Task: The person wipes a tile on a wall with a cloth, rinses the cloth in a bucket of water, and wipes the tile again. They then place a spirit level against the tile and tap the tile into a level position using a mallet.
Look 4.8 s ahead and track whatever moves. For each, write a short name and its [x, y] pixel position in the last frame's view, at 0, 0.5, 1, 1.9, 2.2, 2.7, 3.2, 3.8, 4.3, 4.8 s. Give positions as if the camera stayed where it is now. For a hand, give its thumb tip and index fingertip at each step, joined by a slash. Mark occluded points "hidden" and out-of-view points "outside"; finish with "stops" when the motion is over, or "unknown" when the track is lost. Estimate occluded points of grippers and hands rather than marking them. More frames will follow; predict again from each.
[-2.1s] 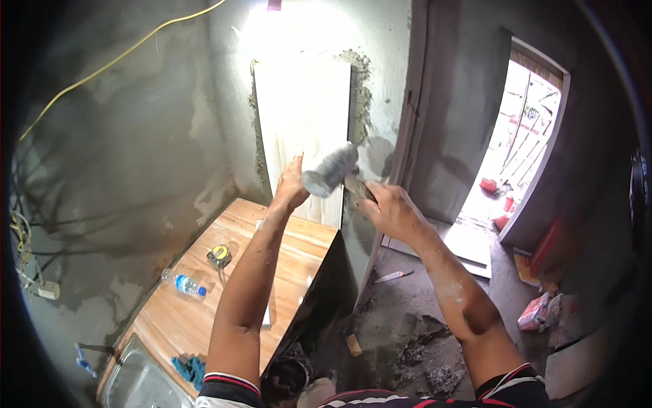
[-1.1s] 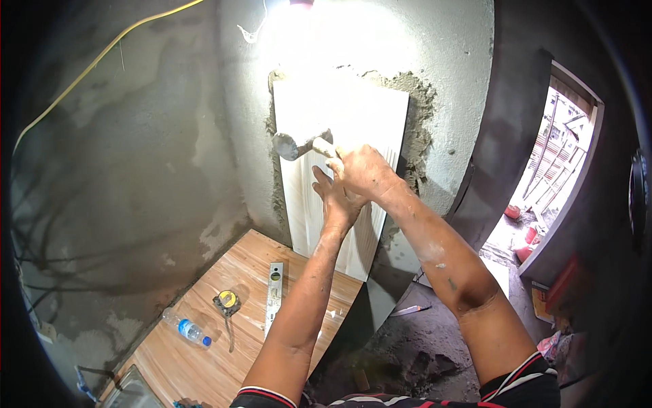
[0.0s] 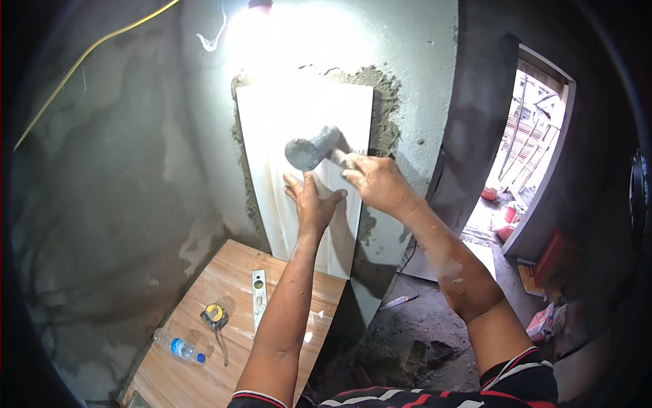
gray rubber mallet with wooden handle: [326, 152] [300, 176] [361, 277] [326, 286] [325, 283] [324, 277] [368, 287] [333, 188] [340, 178] [313, 145]
left hand: [343, 193]/[305, 163] [347, 195]/[321, 179] [347, 226]/[317, 183] [342, 230]/[313, 184] [345, 231]/[313, 183] [345, 229]/[316, 185] [350, 229]/[315, 185] [355, 224]/[330, 186] [351, 224]/[317, 191] [359, 204]/[312, 167]
right hand: [346, 173]/[348, 161] [322, 193]/[323, 178] [377, 294]/[377, 283] [339, 297]/[340, 293] [339, 294]/[343, 291] [337, 291]/[340, 286] [377, 301]/[375, 287] [354, 209]/[353, 191] [357, 199]/[359, 185] [327, 172]/[331, 160]

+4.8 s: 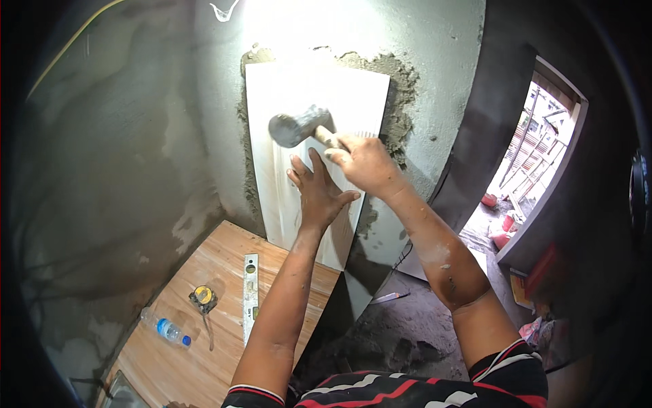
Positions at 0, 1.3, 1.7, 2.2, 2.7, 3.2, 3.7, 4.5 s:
gray rubber mallet with wooden handle: [314, 130] [283, 118] [333, 134] [340, 152] [286, 239] [293, 235] [353, 251] [322, 276]
left hand: [356, 195]/[310, 152] [354, 194]/[307, 149] [352, 196]/[306, 154] [352, 195]/[311, 167] [363, 239]/[331, 229] [368, 241]/[350, 231] [320, 223]/[280, 199] [339, 219]/[291, 178]
right hand: [326, 158]/[331, 147] [299, 143]/[306, 128] [354, 160]/[355, 146] [361, 178]/[363, 163] [305, 246]/[309, 240] [306, 242]/[309, 239] [370, 268]/[366, 255] [337, 285]/[337, 278]

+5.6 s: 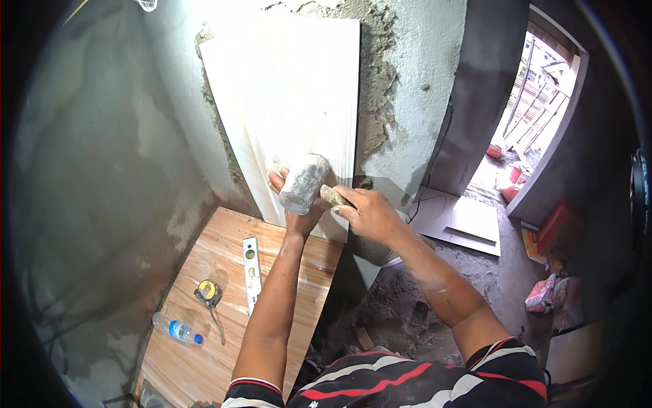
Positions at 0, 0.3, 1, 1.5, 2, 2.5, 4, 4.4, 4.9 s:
gray rubber mallet with wooden handle: [320, 190] [337, 206] [370, 245] [334, 223] [321, 245] [296, 268] [292, 263] [271, 273] [249, 279]
silver spirit level: [254, 287] [254, 287] [254, 287] [254, 287] [254, 287] [254, 287] [255, 299] [225, 350] [215, 375]
left hand: [331, 197]/[299, 168] [312, 190]/[277, 169] [254, 146]/[229, 147] [311, 159]/[255, 141] [287, 204]/[253, 190] [262, 104]/[253, 85] [271, 310]/[253, 307] [230, 358]/[240, 352] [230, 383]/[231, 371]
right hand: [339, 211]/[337, 190] [357, 230]/[355, 206] [384, 267]/[385, 245] [356, 243]/[353, 222] [336, 260]/[332, 244] [311, 278]/[309, 267] [305, 276]/[306, 263] [282, 286]/[283, 277] [258, 291]/[261, 282]

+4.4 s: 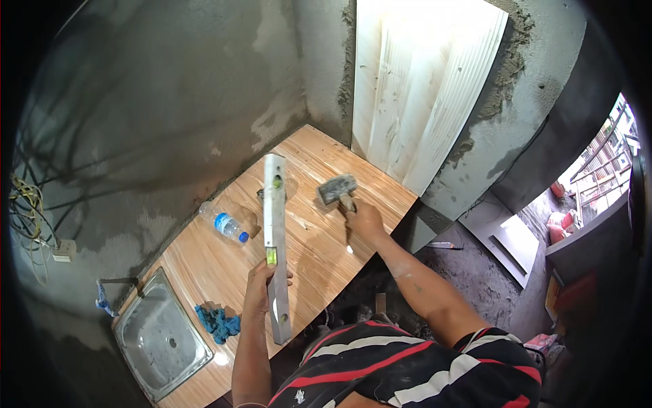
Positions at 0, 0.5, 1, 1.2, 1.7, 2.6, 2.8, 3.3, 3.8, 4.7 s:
gray rubber mallet with wooden handle: [343, 197] [316, 196] stops
silver spirit level: [275, 252] [258, 273] [296, 199] [331, 147] [410, 116] [401, 110] [399, 111] [397, 110] [384, 103] hidden
left hand: [274, 263]/[284, 261] [262, 289]/[266, 278] [307, 217]/[305, 204] [343, 165]/[338, 153] [413, 138]/[408, 129] [414, 137]/[407, 126] [412, 137]/[406, 126] [415, 134]/[407, 124] [413, 139]/[400, 121] [414, 144]/[399, 129]
right hand: [349, 212]/[352, 206] [320, 212]/[326, 204] [323, 207]/[332, 198] [419, 183]/[412, 176] [512, 116]/[545, 111] [509, 122]/[539, 109] [510, 123]/[539, 109] [510, 125]/[536, 108] [506, 131]/[532, 106] [506, 139]/[533, 106]

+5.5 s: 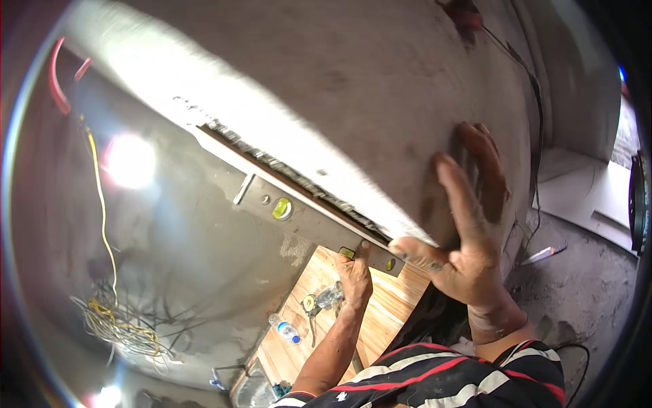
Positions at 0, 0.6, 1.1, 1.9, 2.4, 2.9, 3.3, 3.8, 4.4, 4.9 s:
gray rubber mallet with wooden handle: [332, 302] [332, 302] [332, 302] [334, 301] [304, 260] [245, 235] [233, 197] [226, 181] [223, 184] [230, 189]
silver spirit level: [326, 234] [269, 332] [289, 364] [297, 362] [306, 358] [276, 361] [243, 361] stops
left hand: [365, 247]/[356, 240] [299, 346]/[294, 327] [304, 380]/[294, 367] [312, 371]/[310, 360] [315, 366]/[315, 353] [329, 310]/[302, 284] [340, 187]/[273, 165] [346, 190]/[280, 159] [345, 187]/[281, 159] [348, 193]/[286, 163]
right hand: [394, 248]/[431, 154] [431, 211]/[484, 146] [341, 318]/[348, 303] [354, 317]/[360, 309] [338, 292]/[349, 271] [291, 271]/[289, 246] [269, 217]/[256, 192] [257, 202]/[252, 178] [257, 209]/[253, 184] [275, 219]/[256, 180]

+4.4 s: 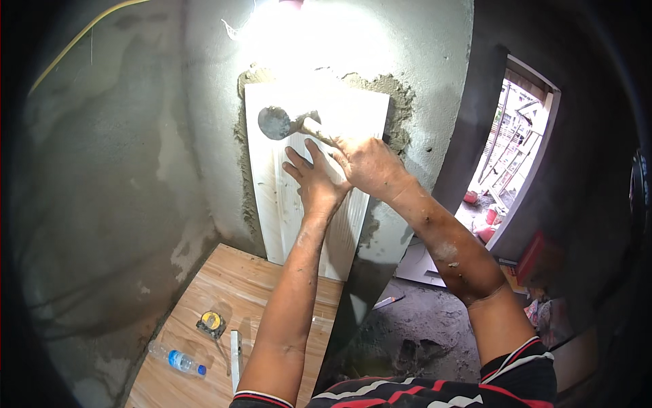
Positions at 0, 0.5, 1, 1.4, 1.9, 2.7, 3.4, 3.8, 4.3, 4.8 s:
gray rubber mallet with wooden handle: [303, 124] [339, 131] [346, 138] [325, 131] [269, 137] [268, 141] [270, 232] [272, 224] [273, 194] [384, 279]
left hand: [354, 178]/[307, 142] [357, 181]/[314, 146] [357, 183]/[313, 154] [359, 178]/[306, 143] [354, 170]/[311, 138] [359, 170]/[318, 144] [363, 215]/[336, 195] [358, 213]/[336, 195] [365, 216]/[330, 194] [317, 229]/[289, 201]
right hand: [337, 157]/[338, 141] [369, 164]/[369, 138] [377, 172]/[375, 144] [354, 159]/[352, 140] [313, 159]/[311, 147] [320, 161]/[311, 142] [301, 235]/[287, 219] [306, 224]/[295, 217] [316, 204]/[305, 186] [398, 300]/[403, 291]

